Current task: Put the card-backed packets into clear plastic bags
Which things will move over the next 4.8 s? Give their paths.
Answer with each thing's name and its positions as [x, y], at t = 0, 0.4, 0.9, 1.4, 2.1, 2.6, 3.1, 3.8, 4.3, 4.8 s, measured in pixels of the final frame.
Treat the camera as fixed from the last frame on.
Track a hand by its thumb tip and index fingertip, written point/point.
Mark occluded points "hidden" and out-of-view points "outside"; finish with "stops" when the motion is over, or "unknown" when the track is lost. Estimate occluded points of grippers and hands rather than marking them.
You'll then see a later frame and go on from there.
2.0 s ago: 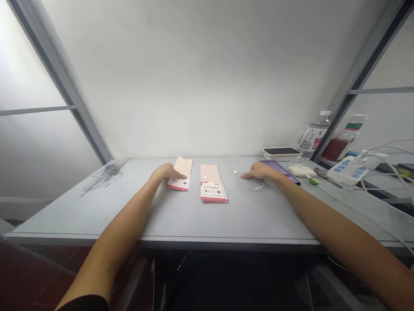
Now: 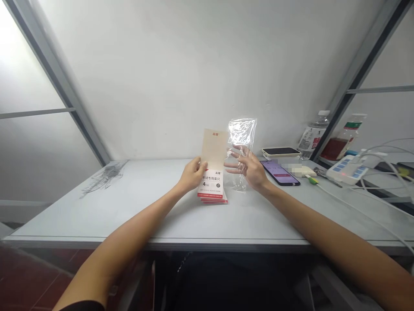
beige and red ruler-set card: [213, 164] [214, 169] [210, 163] [211, 161] [210, 158] [208, 155] [209, 155] [206, 154] [206, 154] [211, 160]
clear plastic snap bag: [240, 155] [244, 154] [232, 161] [228, 162] [227, 160] [223, 156] [224, 154] [228, 151] [226, 159] [225, 158]
left hand: [209, 163]/[209, 163] [212, 166]/[213, 163] [206, 161]/[205, 155] [202, 158]/[199, 148] [201, 155]/[199, 146] [198, 154]/[196, 145] [198, 153]/[196, 144] [197, 152]/[194, 142] [198, 152]/[193, 143] [208, 160]/[211, 167]
right hand: [237, 158]/[234, 147] [246, 152]/[239, 140] [236, 158]/[224, 153] [228, 162]/[217, 163] [228, 163]/[218, 161] [221, 169]/[214, 167] [222, 168]/[214, 164] [225, 165]/[217, 158] [221, 169]/[214, 165] [222, 170]/[223, 179]

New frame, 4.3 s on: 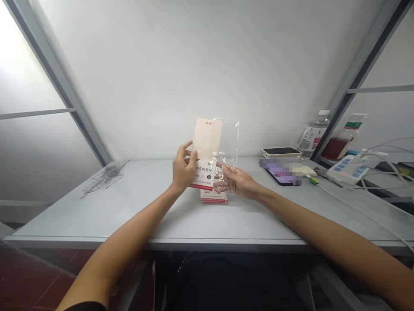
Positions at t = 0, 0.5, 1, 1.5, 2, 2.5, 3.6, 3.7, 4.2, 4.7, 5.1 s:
beige and red ruler-set card: [205, 154] [211, 160] [214, 157] [220, 157] [221, 160] [223, 164] [222, 162] [221, 162] [218, 167] [218, 170] [215, 169]
clear plastic snap bag: [225, 158] [225, 158] [221, 156] [223, 156] [222, 159] [222, 163] [222, 160] [221, 160] [218, 166] [218, 169] [215, 168]
left hand: [197, 152]/[193, 143] [208, 160]/[211, 167] [211, 163]/[212, 167] [214, 172]/[207, 175] [210, 164]/[210, 171] [214, 169]/[207, 174] [211, 166]/[208, 176] [214, 167]/[209, 178] [214, 167]/[204, 175] [214, 169]/[208, 175] [212, 162]/[206, 172]
right hand: [220, 168]/[213, 165] [222, 169]/[222, 179] [223, 169]/[224, 175] [225, 166]/[221, 169] [224, 170]/[218, 169] [222, 173]/[219, 176] [222, 172]/[216, 176] [220, 174]/[216, 178] [219, 180]/[215, 185] [218, 182]/[211, 185] [218, 174]/[218, 181]

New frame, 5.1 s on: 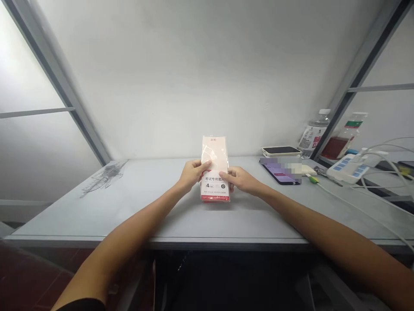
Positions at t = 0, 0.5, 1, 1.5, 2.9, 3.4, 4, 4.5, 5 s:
beige and red ruler-set card: [215, 168] [211, 183] [211, 183] [214, 182] [225, 176] stops
clear plastic snap bag: [215, 168] [211, 182] [211, 182] [214, 181] [225, 175] stops
left hand: [212, 162]/[206, 172] [201, 167]/[191, 178] [205, 177]/[196, 184] [209, 177]/[200, 183] [215, 172]/[211, 180] [217, 173]/[213, 178] stops
right hand: [219, 173]/[218, 181] [226, 175]/[233, 182] [221, 183]/[233, 189] [223, 183]/[233, 190] [225, 169]/[223, 173] [226, 168]/[226, 172] [228, 167]/[230, 173] stops

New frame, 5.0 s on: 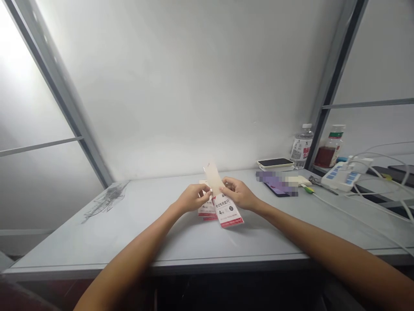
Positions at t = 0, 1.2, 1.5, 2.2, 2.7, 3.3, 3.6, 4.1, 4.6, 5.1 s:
beige and red ruler-set card: [221, 195] [220, 193] [219, 186] [217, 177] [216, 178] [217, 177] [220, 177] stops
clear plastic snap bag: [221, 194] [220, 192] [219, 185] [217, 176] [216, 177] [217, 175] [219, 175] stops
left hand: [210, 194]/[211, 198] [211, 192]/[209, 197] [211, 186]/[212, 187] [210, 185]/[214, 186] [210, 187]/[215, 187] [207, 183]/[209, 180] [203, 179]/[205, 181] [200, 176]/[205, 180] [205, 181]/[204, 176] [205, 180]/[205, 176]
right hand: [219, 188]/[224, 192] [219, 189]/[228, 194] [220, 188]/[216, 183] [217, 186]/[216, 192] [217, 188]/[217, 194] [216, 188]/[212, 189] [220, 182]/[217, 181] [224, 179]/[222, 182] stops

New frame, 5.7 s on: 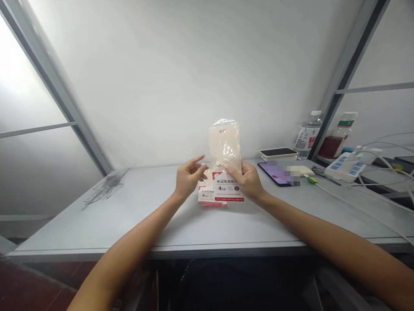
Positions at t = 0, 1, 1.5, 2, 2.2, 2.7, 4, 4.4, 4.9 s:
beige and red ruler-set card: [226, 164] [221, 167] [220, 175] [218, 176] [217, 176] [211, 171] [179, 180] [176, 185] [173, 185]
clear plastic snap bag: [226, 162] [223, 164] [221, 174] [220, 174] [219, 174] [214, 168] [245, 181] [245, 182] [245, 189]
left hand: [207, 167]/[205, 157] [208, 168]/[210, 171] [215, 176]/[213, 180] [215, 178]/[216, 177] [215, 177]/[215, 176] [208, 170]/[210, 168] [179, 178]/[176, 178] [178, 180]/[170, 181] [203, 189]/[196, 192]
right hand: [227, 167]/[224, 170] [224, 171]/[221, 164] [219, 175]/[218, 172] [220, 175]/[223, 182] [219, 175]/[223, 181] [225, 166]/[223, 178] [248, 172]/[253, 178] [249, 171]/[251, 172] [225, 176]/[228, 179]

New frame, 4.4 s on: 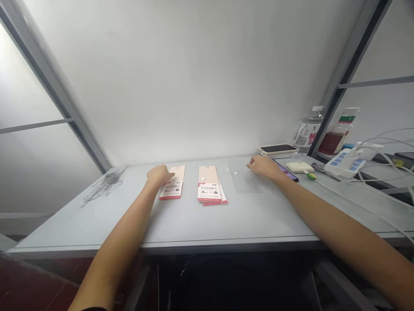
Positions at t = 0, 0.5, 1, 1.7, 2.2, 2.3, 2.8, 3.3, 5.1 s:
beige and red ruler-set card: [209, 183] [206, 181] [215, 170] [218, 171] [217, 173] [217, 173] [217, 174] [214, 172] [176, 178]
clear plastic snap bag: [209, 182] [206, 180] [215, 169] [218, 170] [217, 172] [217, 172] [217, 173] [214, 171] [248, 177]
left hand: [176, 176]/[168, 178] [202, 185]/[194, 189] [205, 174]/[203, 181] [210, 173]/[211, 172] [209, 175]/[208, 179] [209, 175]/[207, 181] [208, 174]/[206, 183] [205, 167]/[203, 180] [168, 177]/[167, 178]
right hand: [248, 166]/[251, 168] [224, 172]/[226, 175] [216, 171]/[225, 168] [218, 179]/[215, 181] [218, 182]/[217, 184] [217, 182]/[216, 184] [217, 181]/[214, 179] [215, 181]/[212, 183] [243, 171]/[252, 177]

